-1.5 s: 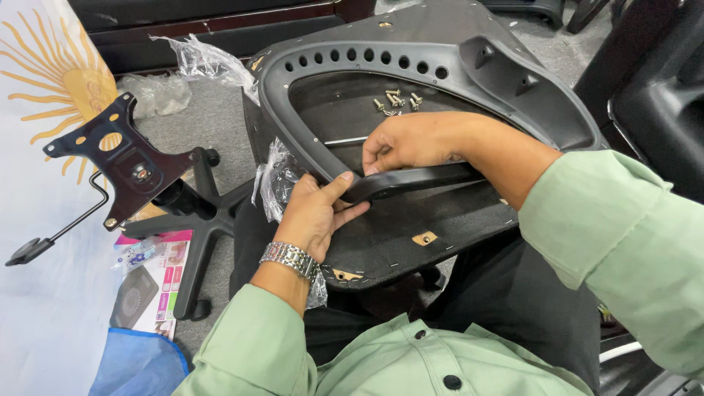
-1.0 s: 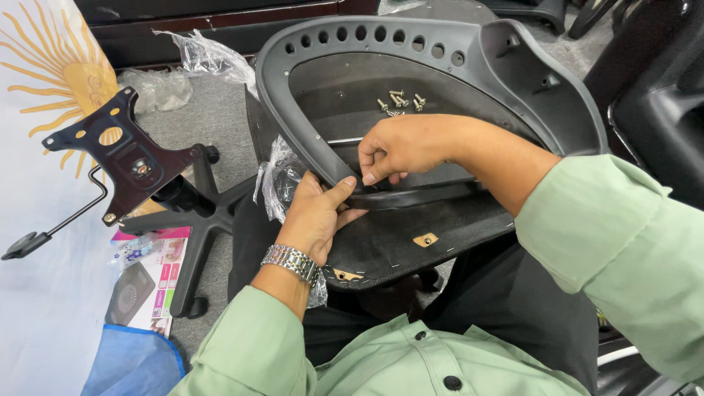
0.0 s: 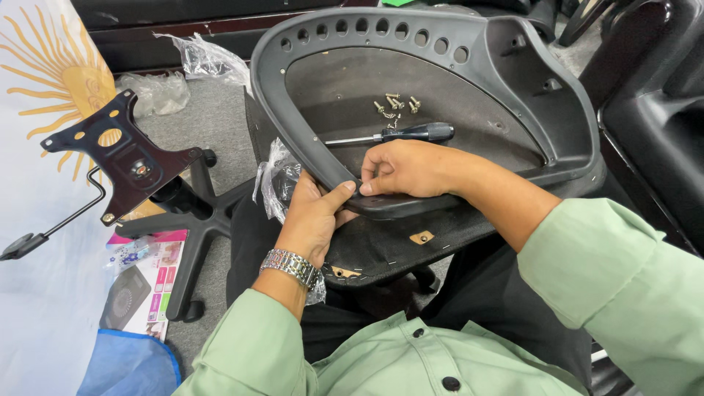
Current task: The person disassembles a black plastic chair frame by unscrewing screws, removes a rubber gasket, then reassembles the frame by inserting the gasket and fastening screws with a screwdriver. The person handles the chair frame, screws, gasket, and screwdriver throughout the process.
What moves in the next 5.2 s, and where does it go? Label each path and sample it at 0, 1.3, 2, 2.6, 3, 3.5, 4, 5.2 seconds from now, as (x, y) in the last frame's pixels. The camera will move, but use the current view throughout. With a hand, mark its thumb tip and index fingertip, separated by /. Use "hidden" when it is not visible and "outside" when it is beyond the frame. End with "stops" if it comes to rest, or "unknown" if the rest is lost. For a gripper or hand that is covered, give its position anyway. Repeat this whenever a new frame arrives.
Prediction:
black plastic chair armrest frame: (411, 35) (412, 47) (403, 57) (404, 58) (404, 58) (404, 62) (401, 65) (402, 76)
black-handled screwdriver: (400, 134) (400, 134) (395, 138) (396, 134) (425, 110) (419, 128) (416, 128) (446, 96)
small metal screw: (359, 187) (362, 192) (360, 191) (361, 191) (360, 192) (361, 195) (358, 192) (343, 129)
left hand: (352, 183)/(342, 166) (351, 187)/(343, 172) (349, 186)/(344, 174) (349, 185)/(342, 174) (348, 186)/(342, 173) (348, 187)/(342, 175) (349, 188)/(344, 176) (326, 137)/(336, 137)
right hand: (366, 190)/(374, 189) (368, 193)/(373, 194) (410, 135)/(411, 119) (422, 141)/(420, 113) (448, 81)/(458, 54) (429, 115)/(434, 86) (431, 109)/(438, 84) (492, 68)/(502, 54)

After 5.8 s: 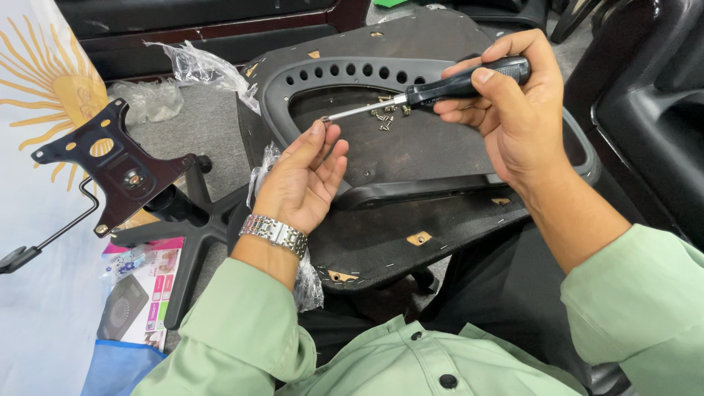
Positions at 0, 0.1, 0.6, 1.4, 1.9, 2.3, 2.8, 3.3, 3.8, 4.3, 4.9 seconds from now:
black plastic chair armrest frame: (393, 74) (393, 74) (393, 74) (403, 74) (418, 79) (404, 74) (403, 70) (400, 68) (402, 44) (405, 40) (401, 47)
black-handled screwdriver: (431, 91) (431, 92) (427, 93) (461, 96) (467, 103) (473, 94) (476, 89) (467, 98) (442, 133) (436, 145) (435, 144)
small metal screw: (324, 119) (325, 121) (321, 107) (359, 104) (361, 109) (366, 98) (368, 92) (364, 109) (344, 163) (344, 175) (343, 174)
left hand: (317, 127)/(326, 127) (318, 127)/(326, 128) (316, 110)/(322, 110) (332, 178)/(321, 215) (342, 179)/(318, 216) (339, 179)/(314, 163) (342, 162)/(330, 151) (324, 157)/(324, 163) (321, 162)/(324, 158) stops
right hand: (483, 69)/(494, 51) (479, 72)/(494, 51) (481, 64)/(477, 69) (519, 72)/(514, 77) (525, 84)/(520, 87) (536, 77)/(529, 79) (540, 70)/(532, 73) (526, 74)/(519, 74) (491, 104)/(492, 98) (481, 120)/(483, 112) (477, 122)/(481, 113)

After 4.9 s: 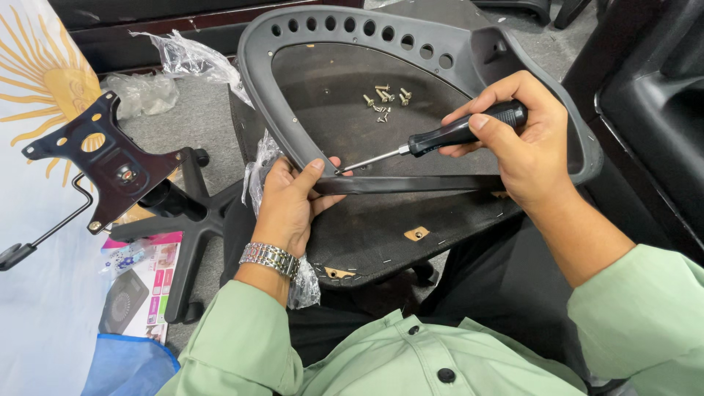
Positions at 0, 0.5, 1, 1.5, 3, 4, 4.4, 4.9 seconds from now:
black plastic chair armrest frame: (397, 37) (395, 39) (392, 43) (390, 46) (400, 28) (386, 65) stops
black-handled screwdriver: (432, 140) (416, 135) (399, 144) (399, 144) (408, 136) (431, 122) (431, 120) (433, 116)
small metal screw: (338, 172) (335, 173) (331, 176) (331, 177) (331, 180) (339, 153) (332, 146) (327, 139)
left hand: (316, 158)/(319, 154) (315, 159)/(318, 154) (316, 160)/(317, 154) (315, 161)/(317, 155) (316, 164)/(314, 154) (319, 164)/(317, 171) (316, 139)/(317, 146) (318, 137)/(326, 144)
right hand: (477, 117)/(481, 107) (452, 115)/(456, 102) (421, 140)/(424, 119) (424, 133)/(428, 120) (440, 111)/(444, 100) (471, 97)/(476, 92) (483, 92)/(486, 84) (490, 91)/(488, 83)

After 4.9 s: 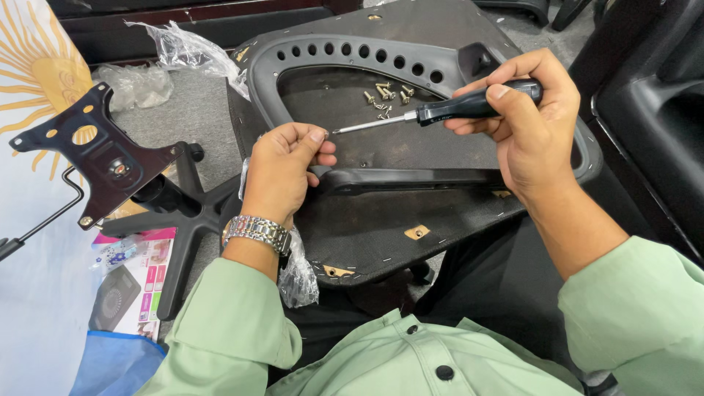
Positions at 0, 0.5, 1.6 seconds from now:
left hand: (321, 131)/(329, 138) (324, 131)/(331, 138) (319, 121)/(318, 122)
right hand: (498, 86)/(497, 78) (501, 84)/(500, 76) (486, 68)/(484, 89)

